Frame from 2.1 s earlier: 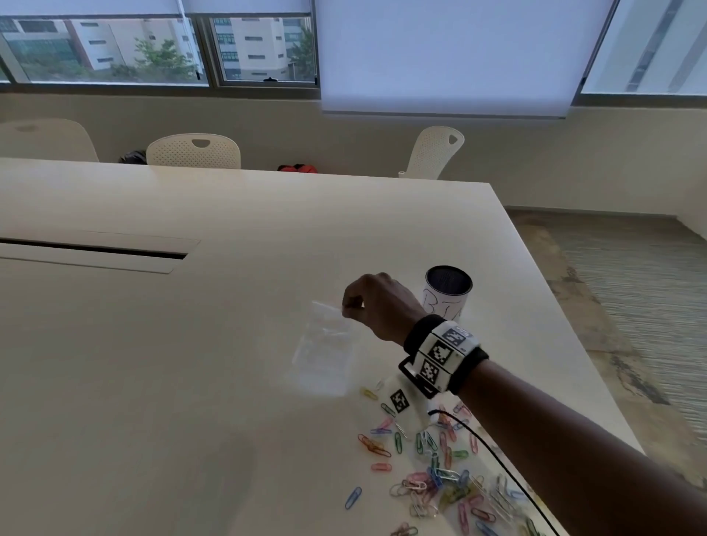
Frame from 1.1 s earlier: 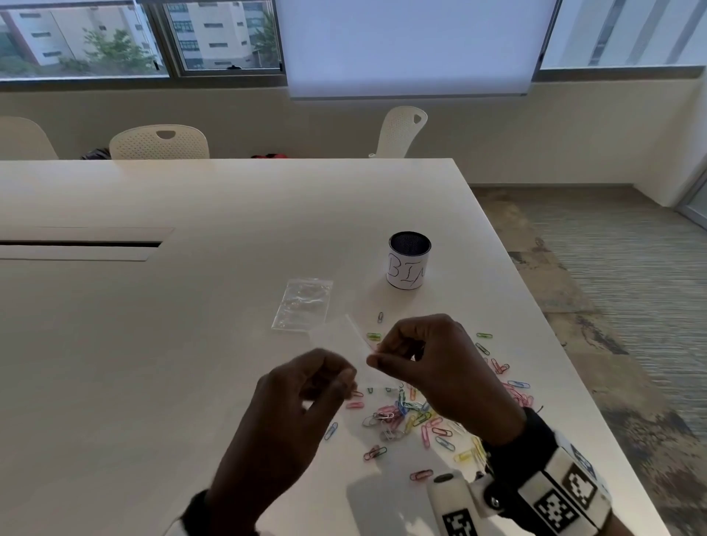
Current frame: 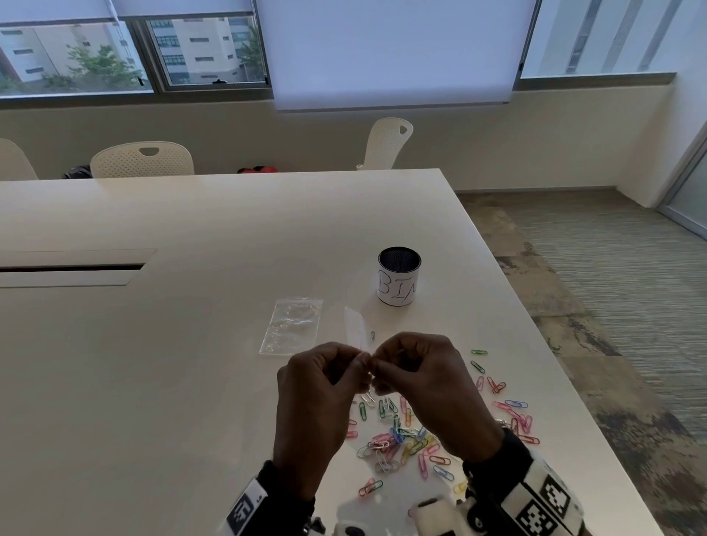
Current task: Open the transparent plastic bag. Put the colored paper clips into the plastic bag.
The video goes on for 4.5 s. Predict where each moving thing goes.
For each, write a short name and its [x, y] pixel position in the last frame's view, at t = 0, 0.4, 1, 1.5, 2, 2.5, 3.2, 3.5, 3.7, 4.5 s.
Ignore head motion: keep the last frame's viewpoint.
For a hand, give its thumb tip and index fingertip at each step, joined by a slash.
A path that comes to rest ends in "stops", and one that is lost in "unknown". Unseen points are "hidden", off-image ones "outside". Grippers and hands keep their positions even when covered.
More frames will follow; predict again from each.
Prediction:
transparent plastic bag: [357, 335] [344, 324] [353, 330] [358, 314] [355, 316] [354, 335] [349, 339] [342, 346] [340, 344] [312, 354]
left hand: [367, 357]/[371, 360] [363, 354]/[367, 343] [345, 329]/[339, 329] [352, 337]/[345, 339] [378, 365]/[354, 323] [355, 375]/[341, 290] [364, 381]/[350, 304] [351, 373]/[342, 322] [347, 372]/[337, 322] [318, 378]/[310, 338]
right hand: [373, 363]/[374, 364] [366, 350]/[370, 337] [365, 331]/[375, 327] [373, 346]/[384, 331] [381, 330]/[387, 330] [370, 331]/[384, 316] [347, 348]/[345, 348] [373, 325]/[360, 323] [374, 323]/[361, 321] [387, 345]/[363, 349]

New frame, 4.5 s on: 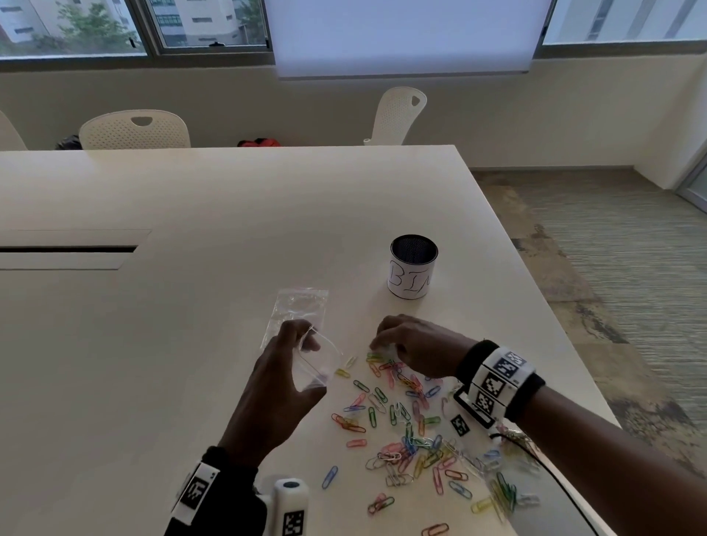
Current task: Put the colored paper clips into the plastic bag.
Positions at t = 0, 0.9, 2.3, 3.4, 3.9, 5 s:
transparent plastic bag: [318, 358] [328, 360] [321, 356] [318, 357] [325, 361] [334, 366]
colored paper clips: [418, 437] [418, 437] [418, 437] [382, 391] [402, 413] [411, 436]
left hand: [325, 384]/[316, 341] [333, 387]/[326, 340] [328, 383]/[315, 340] [323, 385]/[314, 341] [332, 389]/[324, 342] [342, 389]/[334, 346]
right hand: [399, 345]/[373, 348] [401, 368]/[401, 373] [359, 341]/[352, 326] [371, 412]/[356, 375] [384, 385]/[377, 387] [352, 348]/[344, 340]

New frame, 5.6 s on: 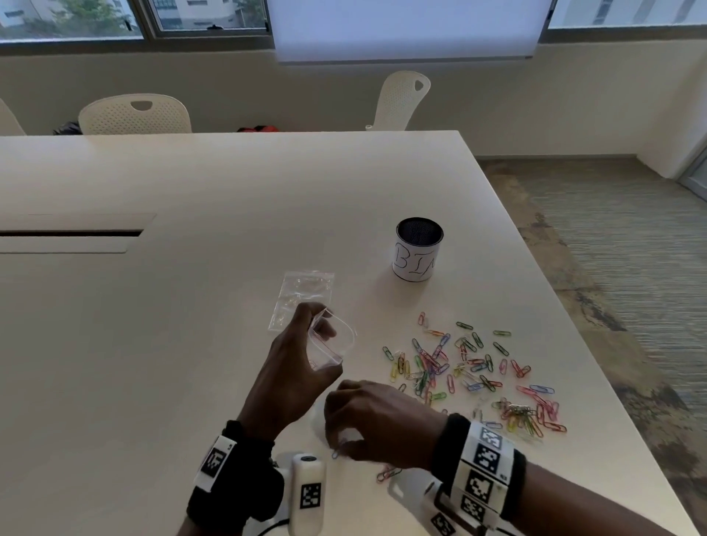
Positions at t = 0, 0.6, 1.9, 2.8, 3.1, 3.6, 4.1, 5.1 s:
transparent plastic bag: [330, 338] [343, 342] [368, 349] [367, 351] [369, 354] [364, 350] [355, 342] [362, 344]
colored paper clips: [455, 376] [418, 408] [406, 330] [380, 327] [428, 394] [428, 394] [428, 394] [438, 368]
left hand: [339, 364]/[329, 318] [350, 366]/[343, 321] [375, 375]/[368, 328] [375, 376]/[371, 332] [377, 375]/[373, 333] [373, 371]/[367, 326] [365, 366]/[356, 320] [368, 367]/[364, 321]
right hand: [338, 444]/[331, 440] [412, 447]/[387, 379] [416, 332]/[407, 324] [381, 332]/[377, 324] [379, 333]/[372, 325] [439, 310]/[420, 307] [413, 354]/[401, 338] [430, 379]/[406, 358]

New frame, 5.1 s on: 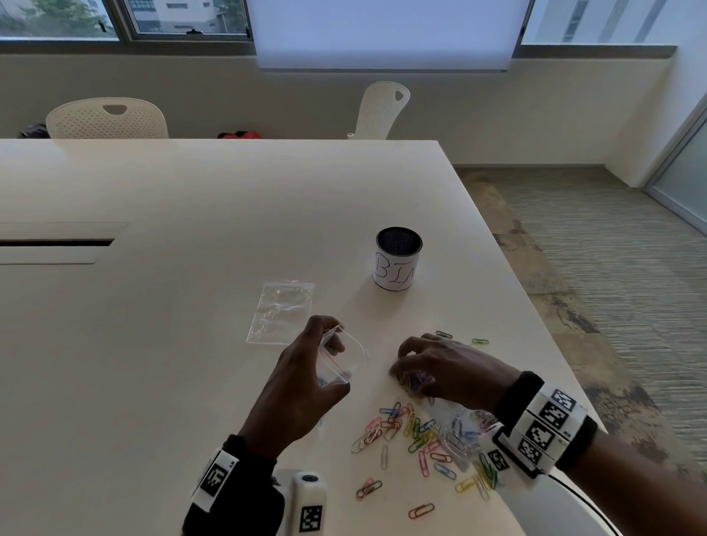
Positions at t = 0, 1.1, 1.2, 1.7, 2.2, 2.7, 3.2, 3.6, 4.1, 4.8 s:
transparent plastic bag: [341, 357] [353, 360] [356, 359] [345, 367] [341, 358] [342, 359] [342, 362] [345, 363] [352, 364] [351, 364]
colored paper clips: [416, 381] [404, 328] [390, 326] [347, 351] [433, 410] [391, 435] [429, 419] [429, 419] [421, 386] [425, 366]
left hand: [348, 380]/[342, 334] [360, 383]/[354, 339] [362, 383]/[357, 339] [354, 383]/[354, 342] [349, 383]/[340, 334] [348, 384]/[341, 336] [348, 385]/[342, 340] [349, 387]/[344, 340] [355, 389]/[352, 341] [354, 386]/[352, 341]
right hand: [411, 390]/[386, 369] [408, 342]/[400, 328] [388, 340]/[381, 325] [348, 355]/[337, 347] [378, 440]/[358, 408] [382, 444]/[375, 441] [398, 326]/[388, 319] [386, 380]/[386, 367] [408, 398]/[394, 375] [424, 372]/[421, 368]

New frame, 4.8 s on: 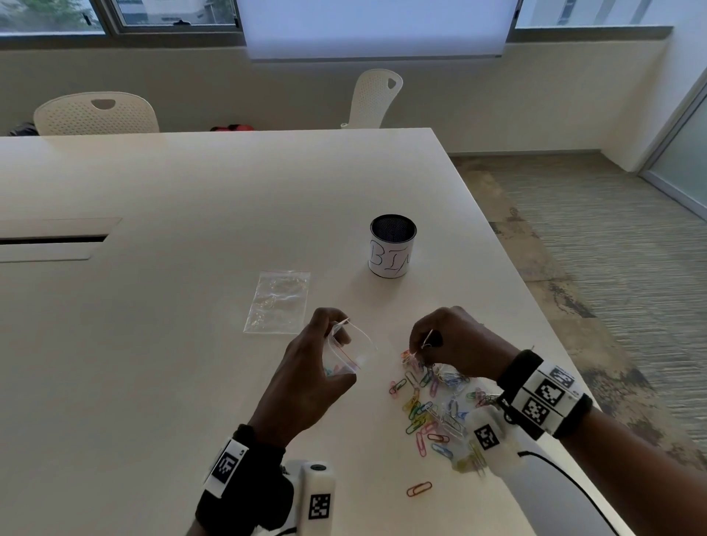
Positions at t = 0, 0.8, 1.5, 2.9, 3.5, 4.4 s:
colored paper clips: [421, 349] [350, 345] [447, 391] [427, 371] [432, 347] [359, 338]
right hand: [420, 355]/[416, 352] [354, 341]/[345, 332] [452, 314]/[445, 305] [431, 359]/[425, 369] [432, 350]/[433, 346] [368, 333]/[360, 326]

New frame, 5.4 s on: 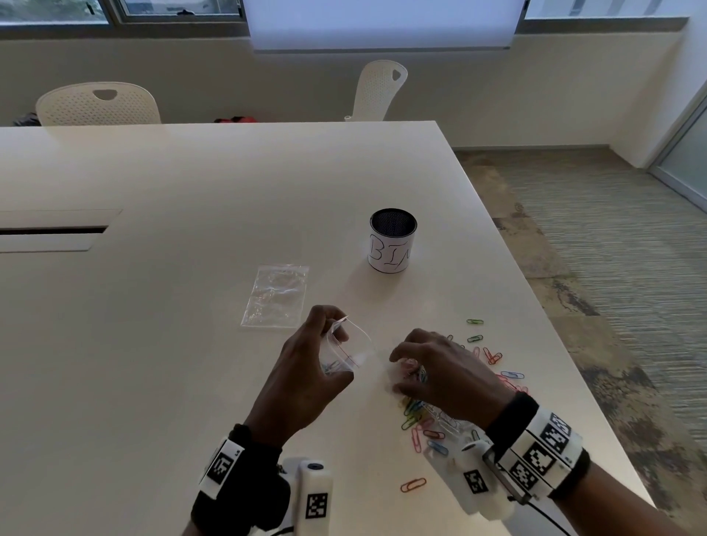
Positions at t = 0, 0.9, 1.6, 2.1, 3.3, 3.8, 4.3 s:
colored paper clips: [414, 381] [412, 386] [360, 337] [433, 406] [430, 403] [415, 413] [425, 378]
right hand: [393, 394]/[389, 360] [407, 373]/[402, 374] [359, 343]/[356, 329] [379, 335]/[370, 332] [426, 423]/[393, 382] [410, 409]/[393, 406] [424, 383]/[420, 377]

